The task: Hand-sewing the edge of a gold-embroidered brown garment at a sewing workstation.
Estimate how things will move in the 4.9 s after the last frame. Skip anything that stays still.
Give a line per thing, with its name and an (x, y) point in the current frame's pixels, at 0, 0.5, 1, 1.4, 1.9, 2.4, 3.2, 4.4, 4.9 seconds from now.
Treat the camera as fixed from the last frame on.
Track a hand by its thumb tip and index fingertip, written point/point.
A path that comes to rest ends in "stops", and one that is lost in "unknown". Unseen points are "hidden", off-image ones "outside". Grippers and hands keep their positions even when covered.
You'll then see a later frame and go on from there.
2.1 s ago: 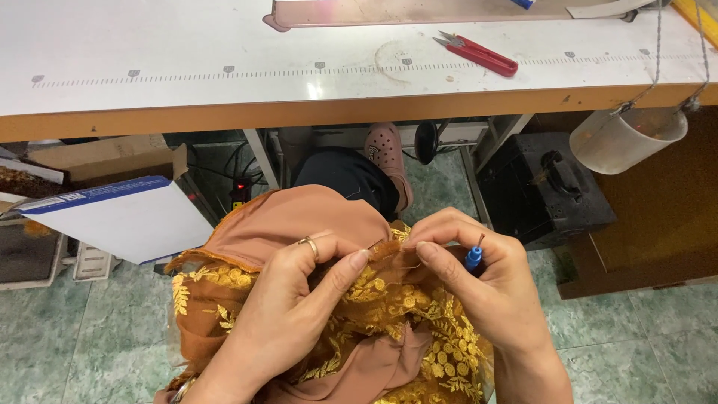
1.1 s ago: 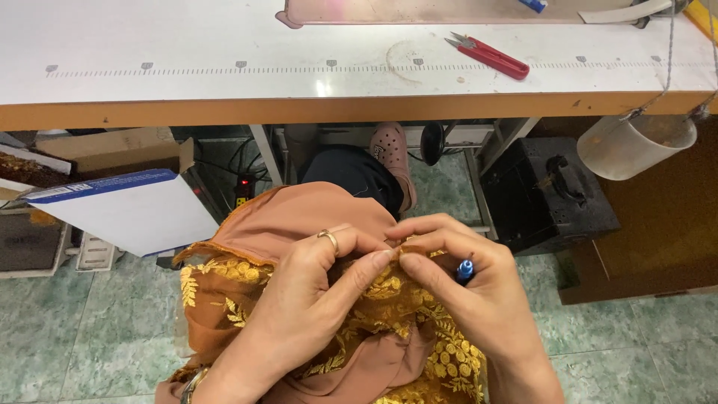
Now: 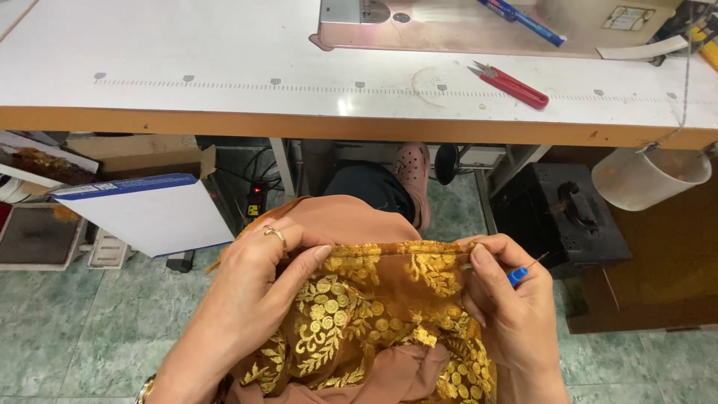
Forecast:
gold-embroidered brown garment: (353, 309) (354, 310) (352, 311) (347, 309) (336, 311) stops
left hand: (324, 247)/(306, 273) (321, 247)/(325, 259) (322, 253)/(329, 255) (285, 259)/(289, 255) (244, 246)/(252, 254) (239, 238)/(247, 247) (217, 240)/(228, 232) (210, 237)/(227, 226) (221, 258)/(228, 242)
right hand: (478, 249)/(460, 254) (478, 249)/(462, 256) (480, 248)/(462, 251) (486, 250)/(470, 254) stops

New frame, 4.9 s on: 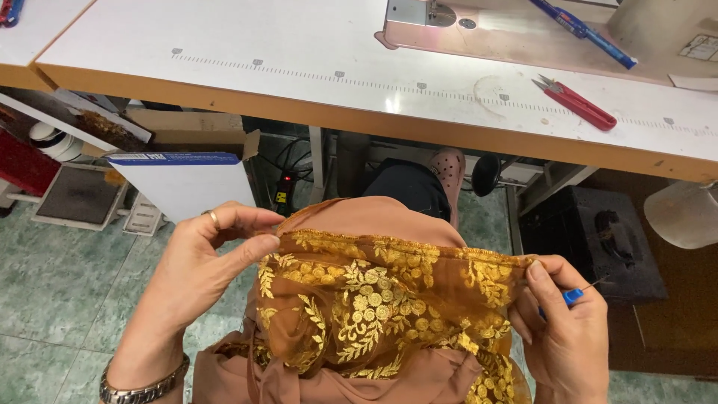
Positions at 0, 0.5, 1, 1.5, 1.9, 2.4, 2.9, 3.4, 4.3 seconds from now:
blue-handled seam ripper: (572, 296) (571, 297) (556, 299) (544, 295) (546, 294) (548, 294) (547, 295) (546, 296) (559, 310)
left hand: (274, 238)/(279, 224) (269, 236)/(271, 236) (269, 233)/(269, 238) (254, 222)/(270, 231) (252, 225)/(269, 233) (256, 227)/(270, 235) (257, 231)/(273, 237) (260, 239)/(271, 240) (268, 234)/(282, 218)
right hand: (533, 268)/(521, 271) (534, 267)/(518, 272) (505, 277)/(499, 243) (487, 274)/(486, 268) (494, 273)/(494, 273) (495, 274)/(494, 273) (499, 271)/(492, 275) (500, 269)/(492, 279) (502, 294)/(492, 284)

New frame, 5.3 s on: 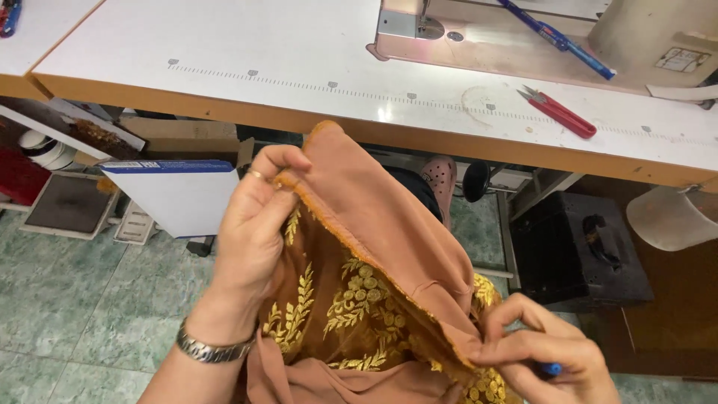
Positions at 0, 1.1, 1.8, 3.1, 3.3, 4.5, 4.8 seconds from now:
gold-embroidered brown garment: (365, 286) (372, 291) (354, 298) (382, 311) (365, 297) (369, 189) (398, 306)
blue-handled seam ripper: (550, 368) (506, 377) (424, 264) (373, 195) (376, 175) outside (567, 297)
left hand: (299, 181)/(302, 167) (324, 198)/(339, 187) (340, 234)/(343, 207) (349, 277)/(347, 204) outside/(482, 362) unknown
right hand: (487, 352)/(470, 363) (458, 372)/(452, 369) (382, 243)/(374, 262) (335, 230)/(320, 179) (339, 194)/(373, 192) (636, 256)/(637, 276) (527, 273)/(533, 282)

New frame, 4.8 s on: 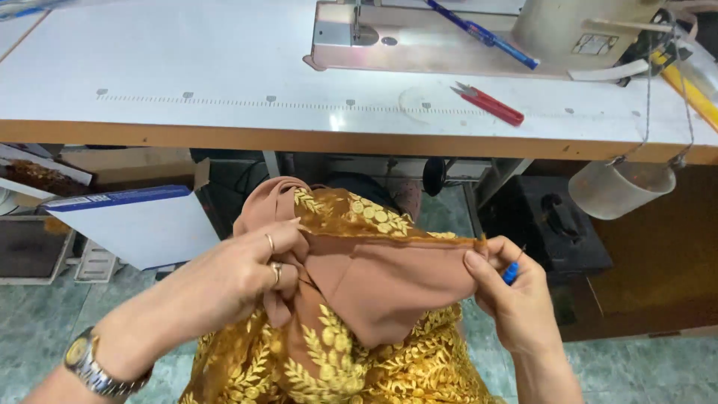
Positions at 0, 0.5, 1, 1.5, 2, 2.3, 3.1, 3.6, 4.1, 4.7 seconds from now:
gold-embroidered brown garment: (353, 303) (375, 313) (366, 316) (363, 313) (348, 312) (349, 313) (351, 315) (354, 316) (353, 315) (350, 312)
blue-handled seam ripper: (510, 272) (599, 302) (550, 297) (525, 300) (479, 292) (481, 291) (480, 290) (470, 284) (469, 284) (499, 277)
left hand: (287, 277)/(289, 286) (318, 324)/(323, 322) (313, 312)/(326, 304) (347, 313)/(332, 273) (317, 297)/(306, 290) (294, 295)/(308, 273) (328, 292)/(326, 300) (350, 291)/(354, 273) (335, 278)/(340, 290) (328, 275)/(333, 291)
right hand: (473, 254)/(480, 263) (550, 283)/(562, 277) (511, 277)/(510, 278) (472, 277)/(466, 260) (432, 276)/(427, 278) (436, 274)/(426, 276) (432, 274)/(422, 278) (428, 267)/(421, 278) (431, 267)/(416, 273) (464, 260)/(445, 248)

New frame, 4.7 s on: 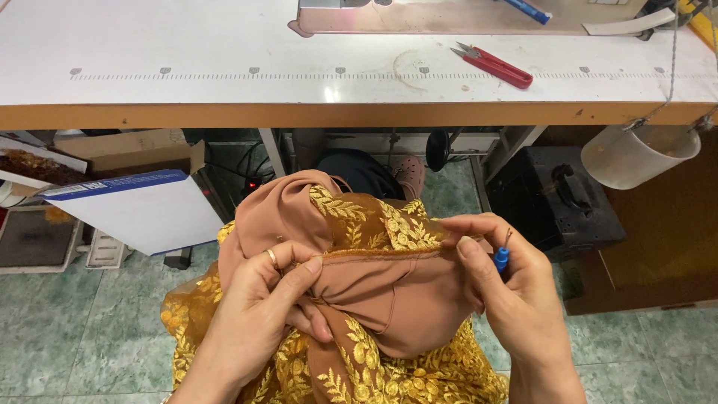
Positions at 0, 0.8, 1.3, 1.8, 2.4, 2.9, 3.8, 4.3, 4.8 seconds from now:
gold-embroidered brown garment: (342, 297) (344, 292) (352, 289) (361, 295) (348, 298) (334, 309) (327, 306) stops
blue-handled seam ripper: (500, 257) (539, 254) (536, 257) (547, 259) (555, 256) (459, 300) (448, 288) (444, 285) (456, 293)
left hand: (319, 260)/(325, 276) (291, 267)/(300, 271) (271, 276)/(284, 275) (294, 294)/(294, 292) (308, 303)/(317, 306) (317, 296)/(327, 296) (310, 295)/(311, 291) (284, 283)/(305, 269) (312, 313)/(312, 279)
right hand: (463, 240)/(443, 228) (509, 230)/(487, 229) (499, 240)/(488, 223) (504, 247)/(506, 250) (516, 240)/(511, 230) (402, 288)/(395, 265) (399, 274)/(396, 277) (394, 270)/(393, 272) (400, 274)/(396, 263)

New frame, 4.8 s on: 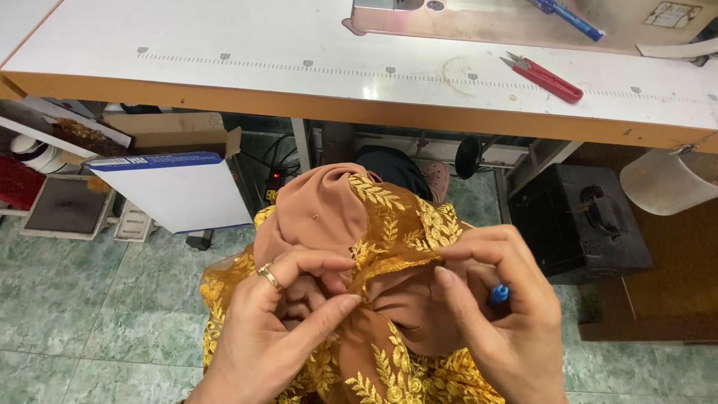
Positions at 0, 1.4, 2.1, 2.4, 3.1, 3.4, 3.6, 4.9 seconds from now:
gold-embroidered brown garment: (365, 294) (368, 284) (381, 264) (386, 265) (378, 273) (378, 272) (379, 271) (355, 271)
blue-handled seam ripper: (499, 294) (480, 274) (482, 256) (491, 259) (470, 258) (475, 255) (474, 256) (464, 307)
left hand: (351, 299)/(353, 267) (359, 305)/(368, 293) (373, 281)/(388, 241) (389, 265)/(392, 264) (388, 257)/(387, 240) (377, 249)/(390, 249) (375, 247)/(389, 244) (376, 253)/(389, 267)
right hand: (443, 270)/(440, 259) (432, 245)/(432, 249) (429, 234)/(431, 247) (430, 240)/(434, 253) (422, 242)/(427, 256) (427, 244)/(423, 245) (424, 246)/(416, 242) (424, 275)/(406, 246)

